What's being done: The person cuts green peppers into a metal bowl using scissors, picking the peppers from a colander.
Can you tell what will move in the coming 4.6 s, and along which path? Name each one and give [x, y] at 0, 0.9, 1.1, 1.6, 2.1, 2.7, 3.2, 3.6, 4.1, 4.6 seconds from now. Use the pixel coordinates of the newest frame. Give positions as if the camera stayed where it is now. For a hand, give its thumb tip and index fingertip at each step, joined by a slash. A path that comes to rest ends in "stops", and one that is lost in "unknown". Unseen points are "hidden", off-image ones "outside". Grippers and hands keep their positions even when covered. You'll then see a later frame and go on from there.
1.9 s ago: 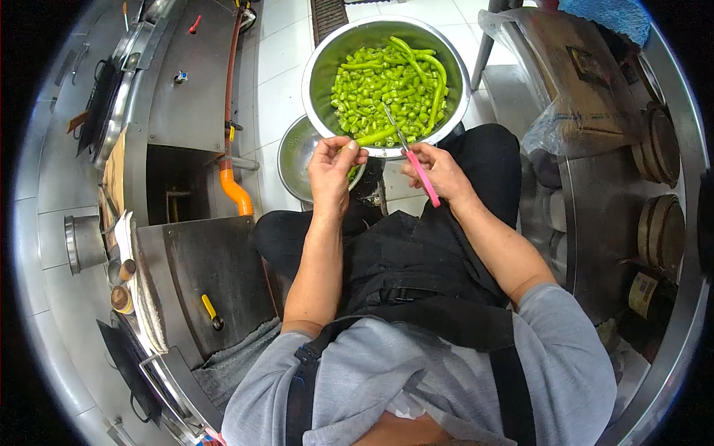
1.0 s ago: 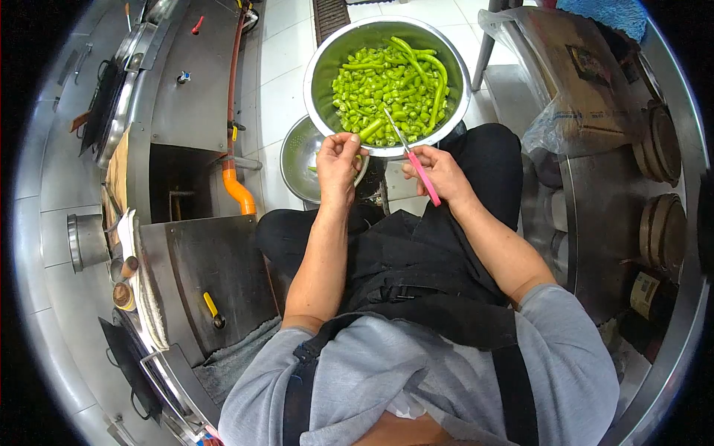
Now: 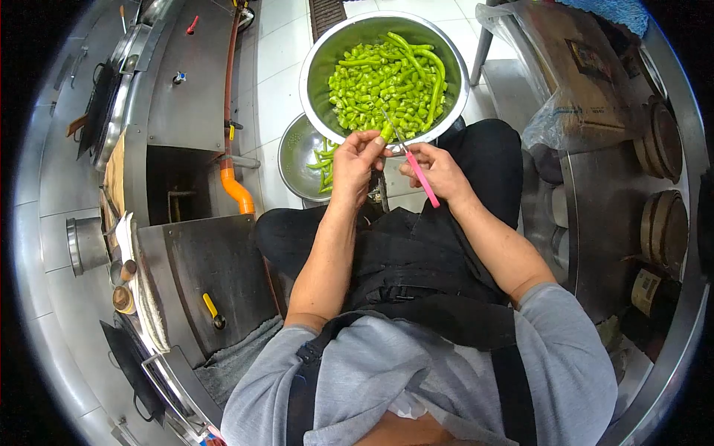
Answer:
green pepper: [359, 62] [359, 62] [359, 62] [359, 62] [359, 62] [355, 52] [380, 133] [370, 138] [379, 134] [381, 131]
left hand: [382, 140]/[381, 135] [380, 135]/[379, 134] [372, 132]/[370, 131] [381, 131]/[379, 131] [357, 76]/[350, 64] [345, 69]/[343, 62] [366, 150]/[368, 139] [362, 153]/[363, 144] [370, 147]/[370, 138] [375, 139]/[373, 134]
right hand: [399, 168]/[402, 152] [399, 169]/[402, 160] [399, 169]/[401, 161] [398, 173]/[399, 163] [405, 159]/[407, 151] [405, 154]/[406, 147] [404, 161]/[405, 148] [403, 167]/[406, 158] stops

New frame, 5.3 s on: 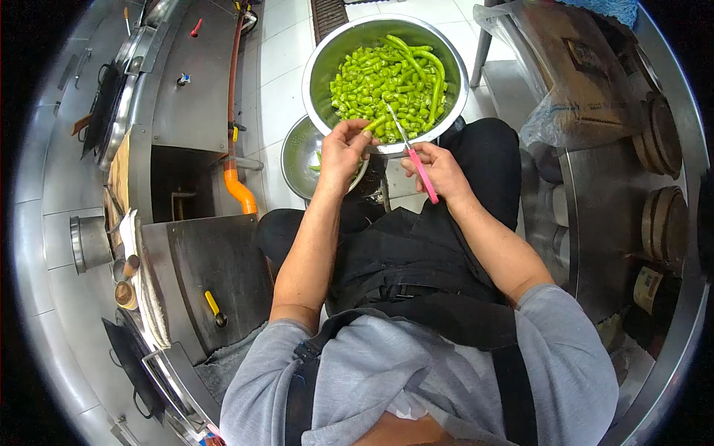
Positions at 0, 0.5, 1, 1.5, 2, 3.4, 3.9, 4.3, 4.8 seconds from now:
green pepper: [374, 125] [387, 128] [392, 132] [390, 134] hidden hidden hidden hidden hidden
left hand: [370, 132]/[367, 124] [382, 134]/[381, 130] [389, 135]/[387, 131] [387, 133]/[383, 131] [372, 110]/[367, 101] [343, 143]/[343, 134] [352, 136]/[352, 128] [348, 130]/[348, 124] [367, 135]/[366, 133]

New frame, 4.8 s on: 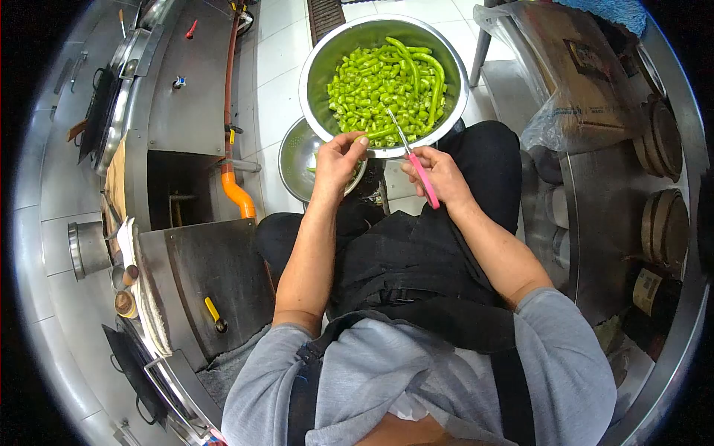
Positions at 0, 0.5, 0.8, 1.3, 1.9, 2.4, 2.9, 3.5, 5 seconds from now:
pink-handled scissors: [412, 157] [412, 160] [412, 157] [413, 156] [411, 160] [408, 163] [416, 153] [426, 147] [421, 154]
left hand: [366, 140]/[364, 137] [383, 144]/[380, 138] [371, 136]/[369, 131] [387, 146]/[383, 135] [388, 145]/[381, 136] [388, 142]/[382, 135] [364, 112]/[356, 100] [386, 62]/[384, 51] [371, 148]/[376, 150]
right hand: [402, 166]/[405, 161] [400, 169]/[403, 158] [401, 168]/[405, 163] [402, 167]/[406, 158] [399, 172]/[404, 159] [397, 175]/[400, 161] [404, 163]/[408, 154] [415, 155]/[415, 143] [410, 162]/[411, 159]

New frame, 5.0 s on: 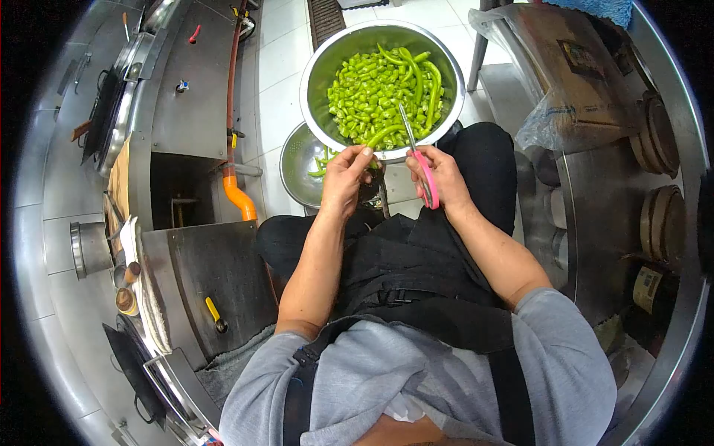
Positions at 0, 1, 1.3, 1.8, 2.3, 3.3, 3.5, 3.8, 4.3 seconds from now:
left hand: [369, 149]/[373, 152] [380, 147]/[384, 151] [373, 142]/[378, 146] [383, 146]/[385, 148] [379, 147]/[368, 136] [388, 146]/[383, 141] [387, 145]/[382, 139] [376, 138]/[372, 136] [383, 140]/[383, 139]
right hand: [407, 163]/[408, 160] [400, 168]/[401, 158] [399, 172]/[403, 163] stops

